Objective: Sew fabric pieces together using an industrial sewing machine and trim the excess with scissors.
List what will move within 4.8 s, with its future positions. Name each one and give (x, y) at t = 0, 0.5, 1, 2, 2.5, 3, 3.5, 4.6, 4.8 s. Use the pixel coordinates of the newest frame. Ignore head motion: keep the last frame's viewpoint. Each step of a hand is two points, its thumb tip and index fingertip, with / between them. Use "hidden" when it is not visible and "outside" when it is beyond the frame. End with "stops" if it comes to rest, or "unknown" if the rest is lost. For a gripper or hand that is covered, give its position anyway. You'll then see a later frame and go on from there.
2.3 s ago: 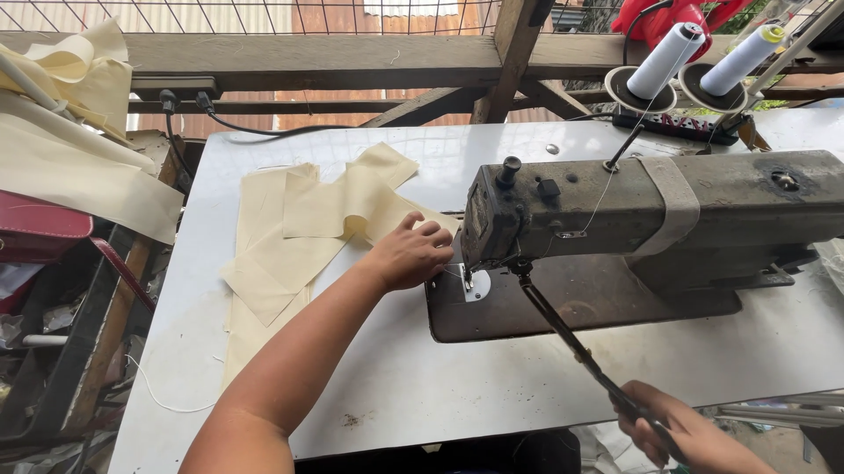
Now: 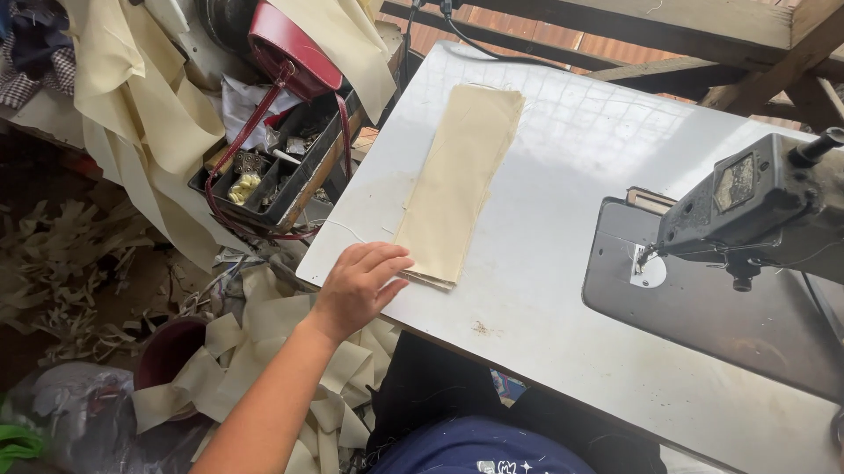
pair of cream fabric strips: (460, 182) (460, 182) (465, 177) (465, 180) (466, 175) (465, 175) (466, 172) (470, 307) (484, 324)
left hand: (402, 281)/(406, 263) (435, 271)/(432, 269) (435, 269)/(434, 273) (432, 283)/(437, 271) (431, 269)/(430, 270) (429, 266)/(429, 270) (431, 260)/(429, 263) (629, 310)/(638, 294) (606, 355)/(607, 307)

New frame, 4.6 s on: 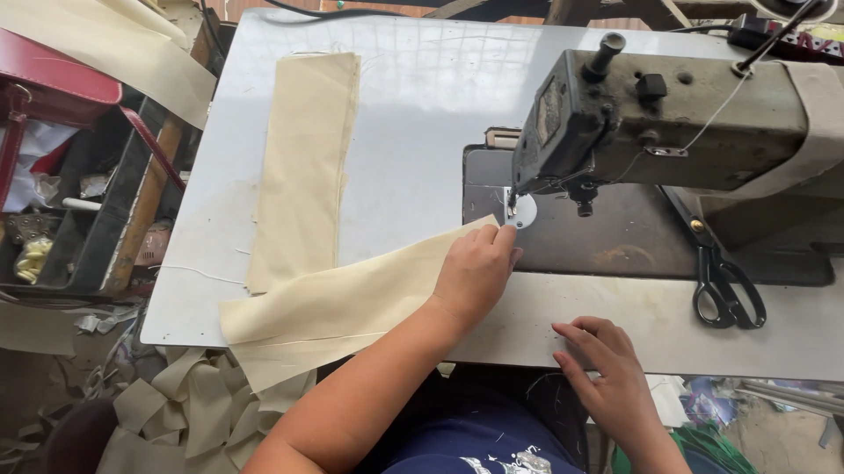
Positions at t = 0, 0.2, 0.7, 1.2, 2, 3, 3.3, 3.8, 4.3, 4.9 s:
pair of cream fabric strips: (356, 303) (373, 317) (383, 270) (381, 252) (387, 253) (389, 251) (390, 251) (389, 245) (390, 227) (392, 202)
left hand: (501, 255)/(503, 237) (492, 306)/(479, 260) (473, 316)/(487, 268) (464, 306)/(481, 256) (483, 279)/(501, 240) (487, 285)/(501, 240) (486, 286)/(503, 244) (484, 280)/(501, 243) (479, 261)/(493, 222) (477, 232)/(488, 195)
right hand: (560, 354)/(554, 328) (566, 332)/(556, 307) (543, 263)/(518, 237) (539, 255)/(510, 227) (545, 314)/(512, 283) (549, 318)/(512, 286) (551, 318)/(512, 284) (548, 317)/(511, 282) (535, 293)/(506, 266) (540, 288)/(509, 261)

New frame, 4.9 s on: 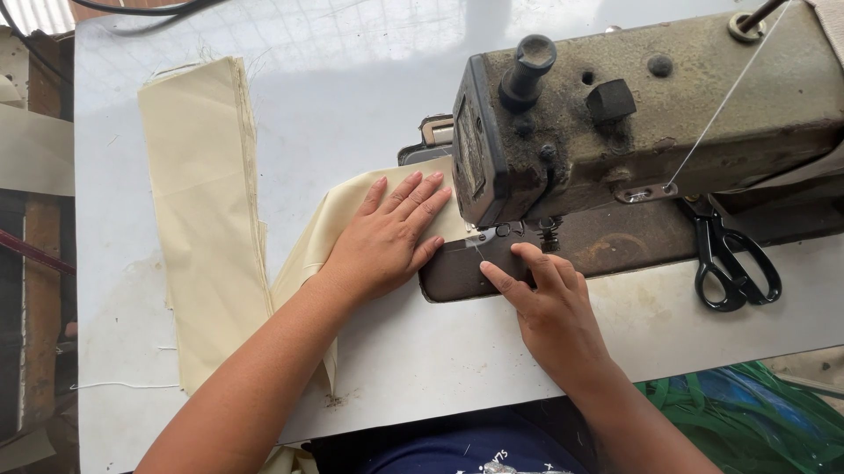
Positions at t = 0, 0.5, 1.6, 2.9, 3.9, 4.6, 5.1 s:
pair of cream fabric strips: (332, 230) (325, 221) (350, 211) (330, 237) (314, 254) (307, 257) (312, 251)
left hand: (440, 242)/(446, 193) (433, 186)/(412, 134) (274, 358)/(269, 347) (344, 353)/(357, 354) (267, 363)/(260, 352) (259, 367)/(250, 353) (256, 378)/(249, 360)
right hand: (525, 290)/(484, 269) (606, 304)/(583, 271) (339, 347)/(339, 342) (349, 368)/(353, 355) (398, 240)/(388, 241) (368, 261)/(362, 267) (373, 251)/(370, 259)

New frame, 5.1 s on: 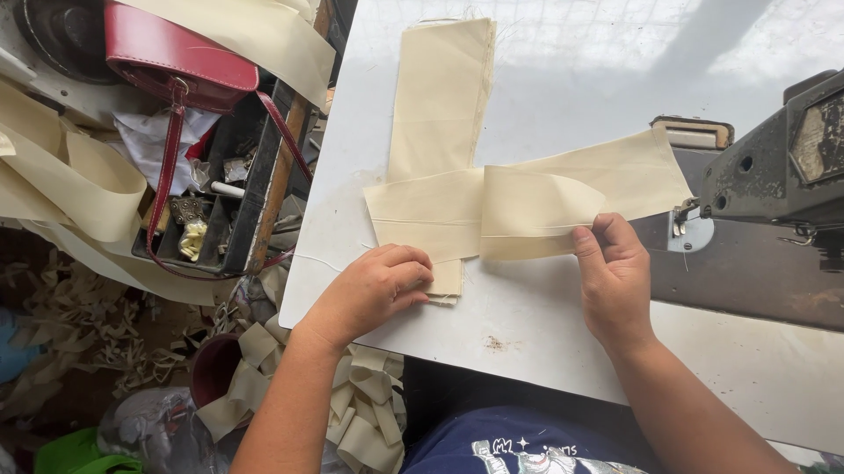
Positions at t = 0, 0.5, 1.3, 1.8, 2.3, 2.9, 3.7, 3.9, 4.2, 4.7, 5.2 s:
pair of cream fabric strips: (521, 208) (519, 206) (560, 137) (583, 148) (580, 167) (661, 150) (596, 166) (586, 166) (582, 169) (560, 174) (564, 175)
single cream fabric strip: (438, 142) (433, 140) (432, 170) (436, 164) (435, 112) (684, 236) (654, 264) (632, 254) (632, 251) (607, 258) (605, 269)
left hand: (428, 302)/(428, 284) (428, 287)/(425, 283) (430, 285)/(430, 280) (428, 264)/(436, 260) (465, 178)/(473, 136) (624, 366)/(649, 369) (484, 301)/(479, 269) (620, 325)/(663, 302) (644, 304)/(662, 254) (640, 284)/(645, 236) (649, 290)/(638, 230)
right hand: (585, 224)/(574, 232) (582, 222)/(571, 232) (555, 174)/(559, 179) (518, 236)/(518, 239) (556, 251)/(547, 223) (685, 308)/(682, 303) (701, 307)/(695, 271) (689, 304)/(702, 258) (673, 367)/(682, 345) (634, 371)/(651, 343) (663, 307)/(692, 290)

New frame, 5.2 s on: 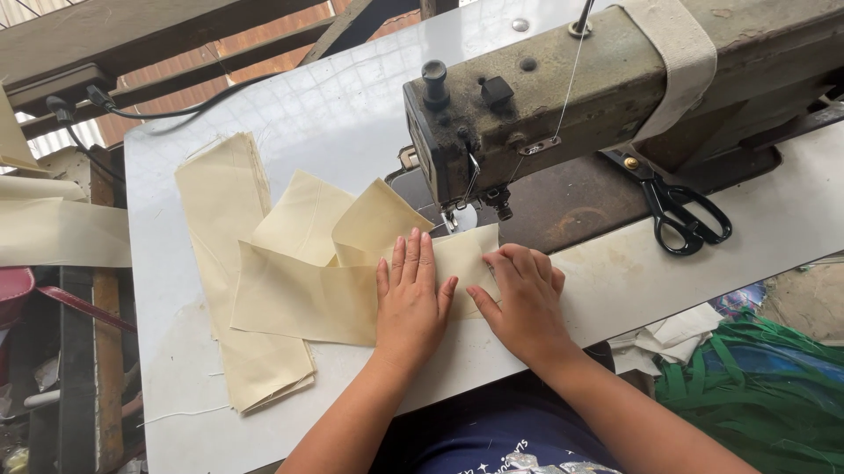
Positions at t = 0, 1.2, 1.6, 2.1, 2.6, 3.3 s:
pair of cream fabric strips: (346, 226) (342, 241) (338, 241) stops
single cream fabric strip: (359, 296) (391, 321) (385, 319) (348, 320) (350, 308) (353, 309)
left hand: (456, 280)/(427, 239) (405, 287)/(403, 298) (400, 288)/(395, 295) (437, 292)/(439, 258) (451, 325)/(470, 281) (456, 341)/(468, 280)
right hand: (474, 287)/(488, 262) (483, 262)/(485, 226) (490, 269)/(492, 239) (468, 364)/(463, 328) (477, 361)/(469, 332) (463, 376)/(468, 328)

